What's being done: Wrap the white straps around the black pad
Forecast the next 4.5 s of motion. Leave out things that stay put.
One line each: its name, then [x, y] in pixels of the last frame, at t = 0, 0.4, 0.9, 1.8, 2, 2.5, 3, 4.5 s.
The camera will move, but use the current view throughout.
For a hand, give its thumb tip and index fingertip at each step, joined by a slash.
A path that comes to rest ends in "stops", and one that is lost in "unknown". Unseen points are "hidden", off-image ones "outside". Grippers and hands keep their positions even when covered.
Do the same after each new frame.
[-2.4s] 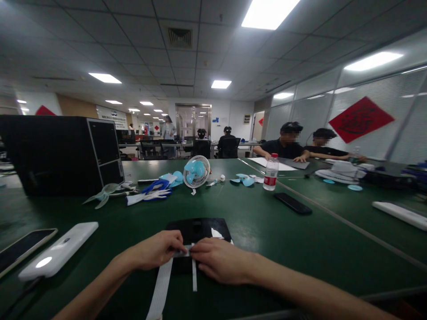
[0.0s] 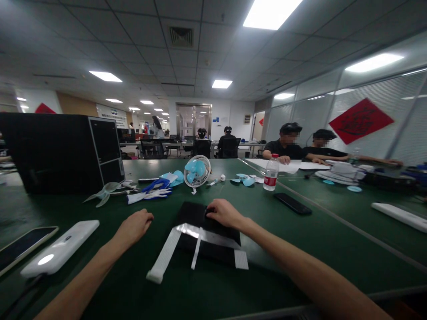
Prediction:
black rectangular pad: [207, 233] [261, 209] [273, 212] [272, 211] [272, 211] [272, 211] [271, 212] [197, 241]
silver strip with white straps: [199, 234] [250, 202] [257, 204] [258, 204] [256, 193] [241, 182] [237, 187] [236, 187]
left hand: [151, 222]/[154, 221] [157, 227]/[158, 225] [157, 228]/[158, 226] [157, 230]/[159, 227] [158, 230]/[158, 227] [158, 229]/[159, 226] [158, 230]/[159, 226] [177, 236]/[177, 219]
right hand: [209, 215]/[208, 212] [267, 201]/[269, 203] [272, 204]/[282, 212] [272, 219]/[274, 219] [271, 206]/[270, 208] [251, 187]/[248, 188] [276, 205]/[277, 202] [251, 194]/[249, 196]

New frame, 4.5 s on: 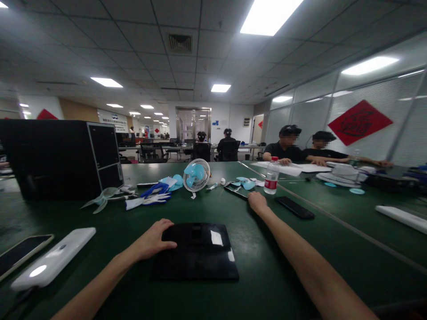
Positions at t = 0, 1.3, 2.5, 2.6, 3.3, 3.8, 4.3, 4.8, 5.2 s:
black rectangular pad: [196, 250] [196, 251] [196, 251] [196, 251] [196, 251] [196, 251] [197, 251] [209, 236] [268, 215]
silver strip with white straps: [236, 191] [190, 206] [190, 253] [190, 253] [190, 253] [190, 254] [191, 253] [203, 234] [257, 208]
left hand: [176, 244]/[175, 225] [163, 209]/[165, 212] [174, 259]/[183, 262] [175, 259]/[183, 262] [178, 257]/[184, 263] [175, 257]/[182, 261] [172, 238]/[176, 240] [152, 226]/[154, 227] [155, 230]/[157, 229]
right hand: [252, 198]/[249, 200] [222, 214]/[221, 216] [211, 257]/[207, 257] [208, 260]/[201, 259] [195, 304]/[184, 264] [225, 275]/[214, 259] [206, 236]/[201, 229] [214, 218]/[214, 217] [272, 205]/[272, 207]

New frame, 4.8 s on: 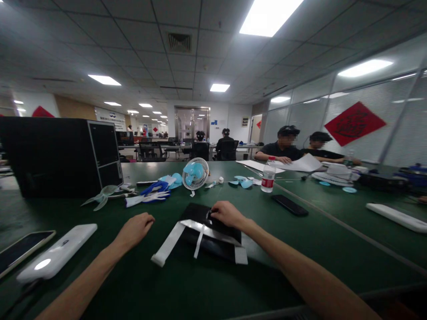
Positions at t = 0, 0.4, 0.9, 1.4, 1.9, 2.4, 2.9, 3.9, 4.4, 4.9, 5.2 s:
black rectangular pad: [207, 232] [265, 212] [272, 215] [273, 215] [273, 215] [273, 215] [269, 215] [200, 248] stops
silver strip with white straps: [202, 229] [254, 205] [257, 209] [259, 210] [253, 188] [240, 185] [239, 190] stops
left hand: [153, 222]/[155, 223] [156, 226]/[157, 225] [155, 227]/[156, 227] [158, 228]/[159, 228] [158, 228]/[160, 227] [158, 228]/[160, 227] [159, 227]/[160, 227] [179, 243]/[179, 221] stops
right hand: [213, 215]/[212, 214] [268, 202]/[269, 205] [273, 205]/[280, 209] [279, 223]/[284, 228] [273, 201]/[273, 204] [247, 188]/[245, 190] [264, 200]/[267, 199] [200, 233]/[198, 228] [236, 200]/[240, 200] [236, 200]/[241, 200] [239, 198]/[244, 198]

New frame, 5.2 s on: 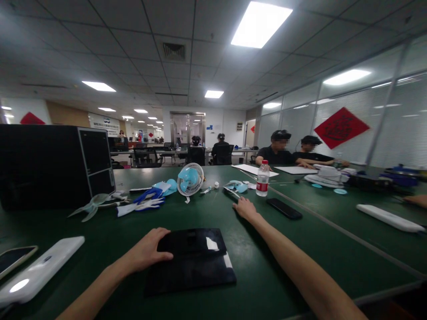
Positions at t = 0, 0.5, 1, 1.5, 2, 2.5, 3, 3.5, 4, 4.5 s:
silver strip with white straps: [232, 194] [222, 181] [179, 212] [186, 259] [185, 263] stops
left hand: [172, 255]/[170, 232] [170, 251]/[170, 229] [155, 214]/[157, 215] [163, 259]/[154, 268] [163, 265]/[156, 274] [167, 268]/[183, 271] [169, 267]/[181, 272] [173, 269]/[181, 272] [166, 270]/[173, 269] [170, 266]/[173, 270]
right hand: [234, 203]/[239, 203] [242, 194]/[236, 191] [215, 218]/[208, 216] [225, 251]/[223, 249] [222, 257]/[219, 255] [215, 259]/[211, 259] [193, 311]/[180, 289] [198, 299]/[186, 266] [225, 278]/[213, 264] [219, 268]/[213, 266]

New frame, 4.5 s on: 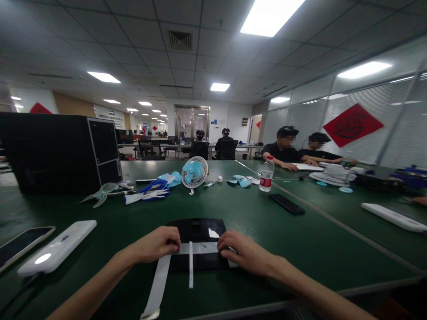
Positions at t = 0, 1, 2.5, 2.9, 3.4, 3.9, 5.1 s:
black rectangular pad: [195, 244] [241, 211] [273, 212] [273, 212] [273, 212] [271, 213] [198, 244]
silver strip with white straps: [191, 248] [232, 207] [260, 205] [247, 173] [232, 188] [233, 188] [229, 188]
left hand: [177, 249]/[180, 253] [155, 217]/[157, 217] [152, 229]/[152, 225] [152, 229]/[152, 224] [152, 228]/[152, 225] [152, 229]/[152, 224] [178, 239]/[179, 221]
right hand: [223, 253]/[217, 251] [244, 201]/[244, 202] [277, 218]/[278, 222] [260, 187]/[261, 190] [246, 193]/[244, 194] [276, 205]/[276, 204] [230, 199]/[232, 198]

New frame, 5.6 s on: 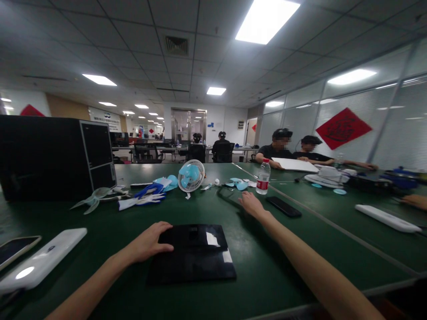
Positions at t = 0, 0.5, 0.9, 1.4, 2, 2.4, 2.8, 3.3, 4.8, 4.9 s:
silver strip with white straps: [226, 196] [210, 191] [187, 205] [189, 260] [189, 260] [187, 259] [188, 259] [188, 258] [189, 253] [189, 253]
left hand: [172, 246]/[172, 227] [169, 229]/[167, 213] [164, 211]/[167, 212] [165, 261]/[157, 267] [164, 263]/[161, 265] [167, 263]/[184, 266] [168, 264]/[184, 266] [165, 263]/[183, 263] unknown
right hand: [239, 198]/[241, 199] [237, 197]/[232, 199] [220, 211]/[214, 210] [225, 253]/[222, 251] [223, 255]/[220, 252] [198, 276]/[186, 269] [196, 292]/[186, 278] [203, 306]/[184, 293] [204, 234]/[198, 229] [205, 235]/[199, 229]

